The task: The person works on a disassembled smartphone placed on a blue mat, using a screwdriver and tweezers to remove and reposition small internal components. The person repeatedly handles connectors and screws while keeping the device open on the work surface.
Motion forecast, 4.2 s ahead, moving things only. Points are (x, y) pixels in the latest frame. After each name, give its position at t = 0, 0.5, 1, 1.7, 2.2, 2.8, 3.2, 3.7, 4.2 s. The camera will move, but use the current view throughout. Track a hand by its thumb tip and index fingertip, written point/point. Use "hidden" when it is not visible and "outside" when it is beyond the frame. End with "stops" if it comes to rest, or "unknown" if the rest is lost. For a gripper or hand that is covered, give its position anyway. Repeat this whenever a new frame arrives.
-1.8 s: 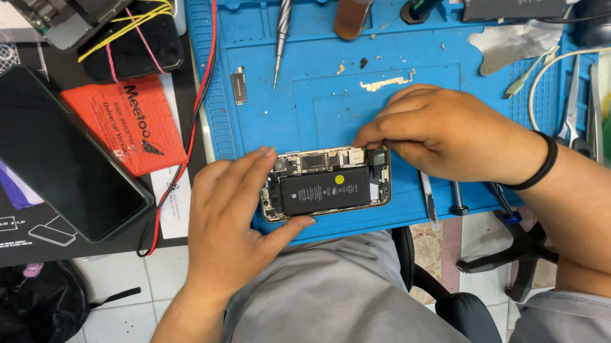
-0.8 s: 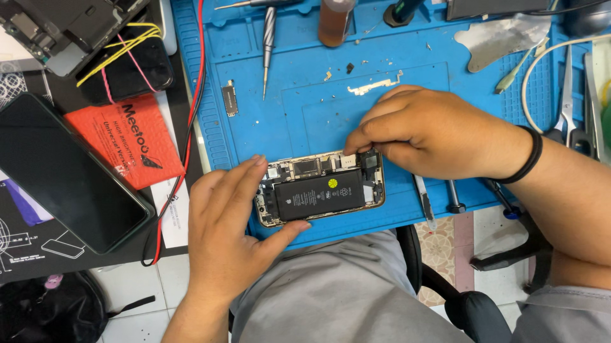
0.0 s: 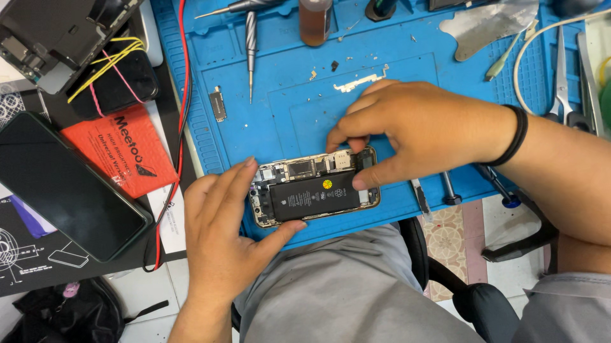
small black speaker module: (365, 160) (361, 164) (354, 164) (347, 163) stops
right hand: (362, 187)/(326, 150) (367, 187)/(328, 135) (372, 184)/(342, 139) (356, 186)/(332, 146) (355, 187)/(327, 147) (359, 186)/(316, 141) (360, 175)/(318, 145) (360, 174)/(319, 134) (364, 177)/(324, 119)

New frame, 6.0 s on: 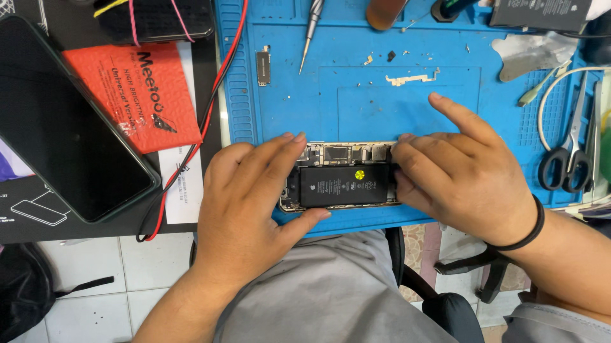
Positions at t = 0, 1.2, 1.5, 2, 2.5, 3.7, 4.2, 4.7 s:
right hand: (402, 172)/(400, 150) (400, 180)/(399, 157) (402, 179)/(399, 157) (412, 176)/(396, 157) (402, 181)/(386, 161) (406, 193)/(401, 169) (408, 184)/(391, 157) (414, 185)/(394, 152)

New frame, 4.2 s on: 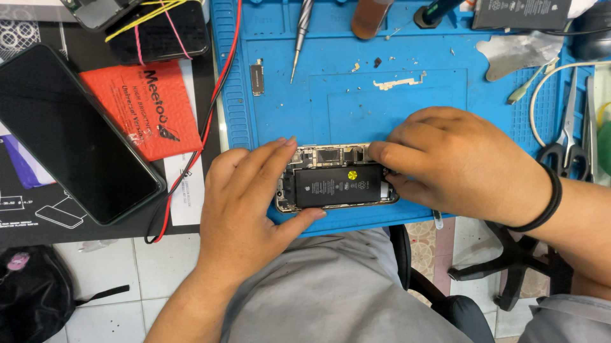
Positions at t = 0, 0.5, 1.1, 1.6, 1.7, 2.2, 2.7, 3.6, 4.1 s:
small black speaker module: hidden (386, 168) (388, 162) (388, 161) (388, 161) (391, 160) (403, 158) (407, 156) (437, 158)
right hand: (395, 179)/(376, 154) (401, 179)/(379, 148) (401, 181)/(389, 148) (399, 179)/(394, 148) (397, 180)/(394, 148) (398, 178)/(403, 154) (401, 179)/(411, 157) (410, 170)/(416, 153) (438, 166)/(449, 145)

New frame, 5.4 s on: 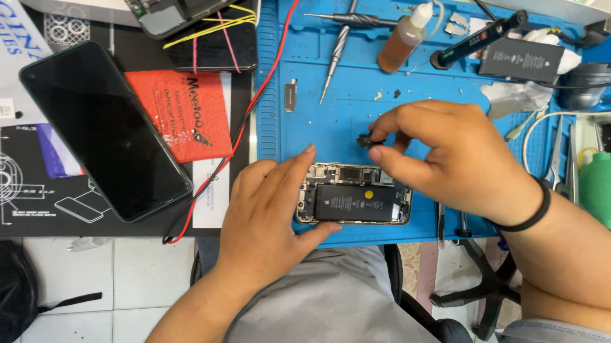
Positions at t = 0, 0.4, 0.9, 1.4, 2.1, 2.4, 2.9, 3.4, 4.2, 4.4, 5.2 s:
small black speaker module: (367, 141) (288, 137) (268, 139) stops
left hand: (334, 228)/(308, 149) (330, 233)/(315, 179) (330, 234)/(318, 179) (336, 232)/(320, 182) (336, 234)/(319, 185) (334, 235)/(316, 184) stops
right hand: (375, 154)/(381, 138) (291, 128)/(292, 123) (277, 129)/(284, 112) (455, 227)/(464, 212) (443, 202)/(455, 188) (415, 184)/(419, 163) (414, 182)/(410, 159) (409, 181)/(411, 156) (409, 174)/(405, 145) (410, 173)/(404, 147) (443, 234)/(455, 216)

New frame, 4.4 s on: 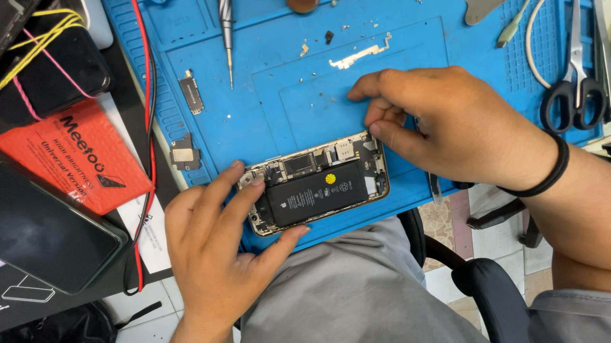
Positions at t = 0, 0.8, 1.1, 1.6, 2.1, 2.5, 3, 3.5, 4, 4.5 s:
silver precision screwdriver: (442, 98) (442, 98) (442, 98) (442, 98) (453, 123) (454, 123) (479, 174) (438, 196) (425, 202) (402, 204)
curved metal tweezers: (433, 183) (433, 183) (430, 139) (424, 142) (419, 144) stops
right hand: (373, 129)/(355, 99) (439, 184)/(451, 159) (430, 171)/(447, 142) (429, 173)/(440, 142) (458, 153)/(473, 128) (450, 152)/(473, 121) (513, 194)/(502, 158) (478, 216)/(465, 187) (463, 230)/(465, 204) (454, 238)/(430, 212)

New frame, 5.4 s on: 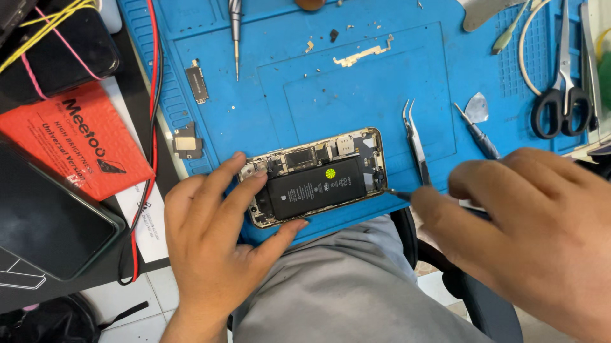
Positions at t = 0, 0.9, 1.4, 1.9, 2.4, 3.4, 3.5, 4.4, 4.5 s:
silver precision screwdriver: (406, 196) (475, 192) (417, 192) (452, 160) (458, 153) (457, 129) (455, 131) (449, 114) (449, 114)
left hand: (298, 221)/(257, 178) (291, 226)/(258, 201) (341, 228)/(319, 188) (267, 143)/(254, 77) (250, 115)/(241, 19) (294, 221)/(238, 149) (295, 221)/(238, 149) (300, 217)/(238, 149) (300, 217)/(238, 149)
right hand: (442, 246)/(425, 201) (492, 205)/(504, 182) (438, 195)/(440, 178) (467, 167)/(476, 156) (475, 161)/(486, 157) (454, 150)/(475, 152) (453, 150)/(472, 151) (431, 174)/(439, 152) (424, 174)/(428, 150)

